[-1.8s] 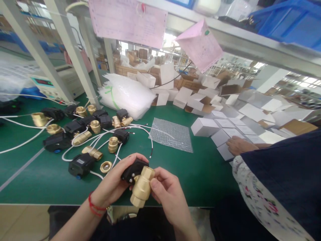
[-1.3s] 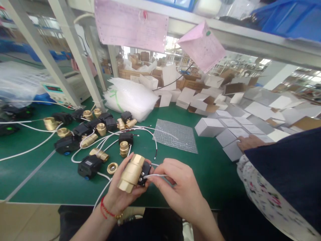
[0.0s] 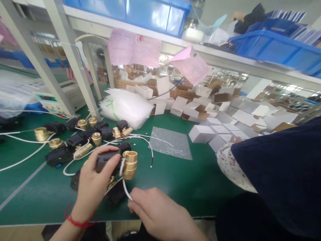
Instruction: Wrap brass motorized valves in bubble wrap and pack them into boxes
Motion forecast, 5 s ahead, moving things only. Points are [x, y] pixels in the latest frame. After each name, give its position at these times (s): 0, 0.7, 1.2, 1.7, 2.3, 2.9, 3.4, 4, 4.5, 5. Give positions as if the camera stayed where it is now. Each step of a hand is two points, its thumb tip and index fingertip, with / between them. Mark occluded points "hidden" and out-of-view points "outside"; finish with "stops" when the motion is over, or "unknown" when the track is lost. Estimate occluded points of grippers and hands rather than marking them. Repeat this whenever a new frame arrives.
brass valve with black actuator and white cable: [117, 164] [126, 167] [132, 171] [136, 169] [138, 168] [149, 169] [205, 170] [195, 178] [172, 178] [162, 173]
clear bubble wrap pouch: [170, 143] [170, 143] [170, 143] [170, 143] [170, 143] [170, 143] [171, 140] [167, 154] [160, 175] [173, 192]
right hand: [135, 191]/[141, 202] [145, 177]/[138, 175] [141, 174]/[141, 177] [145, 167]/[146, 171] [144, 173]/[140, 178] [155, 178]/[159, 167] [204, 178]/[204, 169] [197, 187]/[205, 180] [178, 181]/[178, 172] [165, 176]/[167, 170]

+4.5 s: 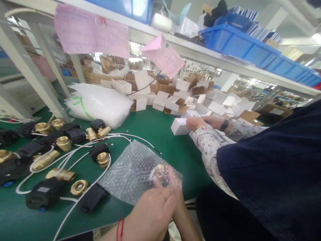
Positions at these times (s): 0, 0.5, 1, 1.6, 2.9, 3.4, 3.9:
brass valve with black actuator and white cable: [153, 174] [141, 171] [137, 171] [141, 170] hidden hidden hidden
clear bubble wrap pouch: [139, 174] [153, 188] [153, 191] [152, 176] hidden [161, 159] hidden
small white cardboard box: [139, 102] [139, 102] [139, 102] [139, 102] hidden [148, 127] [138, 181]
left hand: [171, 207]/[175, 213] [134, 196]/[140, 193] [134, 192]/[144, 189] [136, 180]/[142, 167] unknown
right hand: [158, 177]/[158, 167] [145, 174]/[147, 168] [158, 169]/[155, 167] [148, 174]/[146, 184] unknown

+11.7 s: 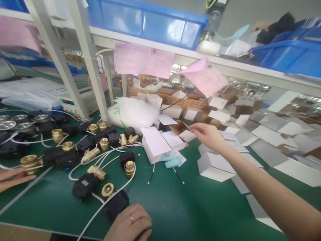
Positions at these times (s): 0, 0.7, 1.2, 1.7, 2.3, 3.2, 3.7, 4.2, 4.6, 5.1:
brass valve with black actuator and white cable: [114, 200] [114, 207] [118, 212] [139, 225] [145, 215] [147, 216] [168, 218] outside outside outside
left hand: [147, 224]/[153, 229] [119, 208]/[122, 184] [114, 216]/[107, 205] [111, 203]/[115, 190] [151, 226]/[146, 192] [143, 227]/[142, 200] [118, 207]/[122, 193] [112, 199]/[113, 191] [131, 216]/[131, 200] [161, 233]/[166, 226]
right hand: [194, 130]/[188, 130] [124, 226]/[132, 193] [116, 231]/[121, 202] outside/[145, 213] [151, 217]/[150, 197] [142, 233]/[151, 199] [180, 207]/[167, 200] [206, 220]/[175, 217] [186, 227]/[159, 230] outside

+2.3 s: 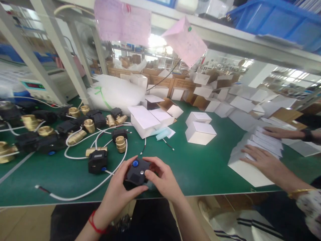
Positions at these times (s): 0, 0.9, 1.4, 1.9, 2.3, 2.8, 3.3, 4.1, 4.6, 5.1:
brass valve with black actuator and white cable: [137, 172] [139, 173] [158, 170] [184, 182] [168, 186] [149, 203] [132, 192] [126, 199] [125, 204] [130, 198]
left hand: [145, 183]/[138, 158] [137, 185]/[134, 165] [111, 174]/[115, 164] [104, 169]/[105, 163] [124, 174]/[124, 165] [151, 176]/[156, 175] [128, 167]/[136, 170] [123, 169]/[136, 173] [124, 169]/[140, 174] [128, 167]/[140, 172]
right hand: [143, 172]/[142, 160] [136, 186]/[142, 162] [168, 159]/[158, 161] [190, 164]/[164, 169] [173, 170]/[151, 179] [162, 183]/[138, 210] [161, 212]/[143, 238] [153, 238]/outside outside unknown

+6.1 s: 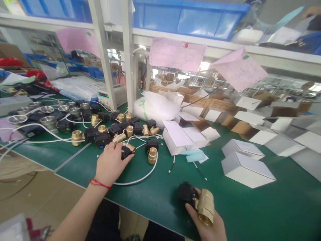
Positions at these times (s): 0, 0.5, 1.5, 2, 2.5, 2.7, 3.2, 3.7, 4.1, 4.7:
brass valve with black actuator and white cable: [197, 202] [198, 203] [203, 217] [202, 215] [203, 218] [203, 218] [202, 217] [202, 221] [202, 221] [206, 218]
brass valve with black actuator and white cable: [126, 151] [131, 178] [165, 197] [164, 198] [163, 199] [162, 199] [160, 197] [139, 169] stops
brass valve with black actuator and white cable: [152, 151] [152, 151] [152, 151] [152, 151] [152, 151] [152, 151] [152, 151] [152, 151] [152, 151] [169, 157]
left hand: [133, 153]/[125, 146] [135, 179]/[130, 167] [168, 211]/[161, 194] unknown
right hand: [187, 200]/[192, 190] [188, 203]/[192, 190] [192, 226]/[197, 201] [191, 222]/[196, 200] [194, 223]/[196, 201] [193, 224]/[196, 202] [193, 225]/[196, 203] [192, 225]/[194, 203] [192, 226]/[194, 204] [201, 224]/[202, 203]

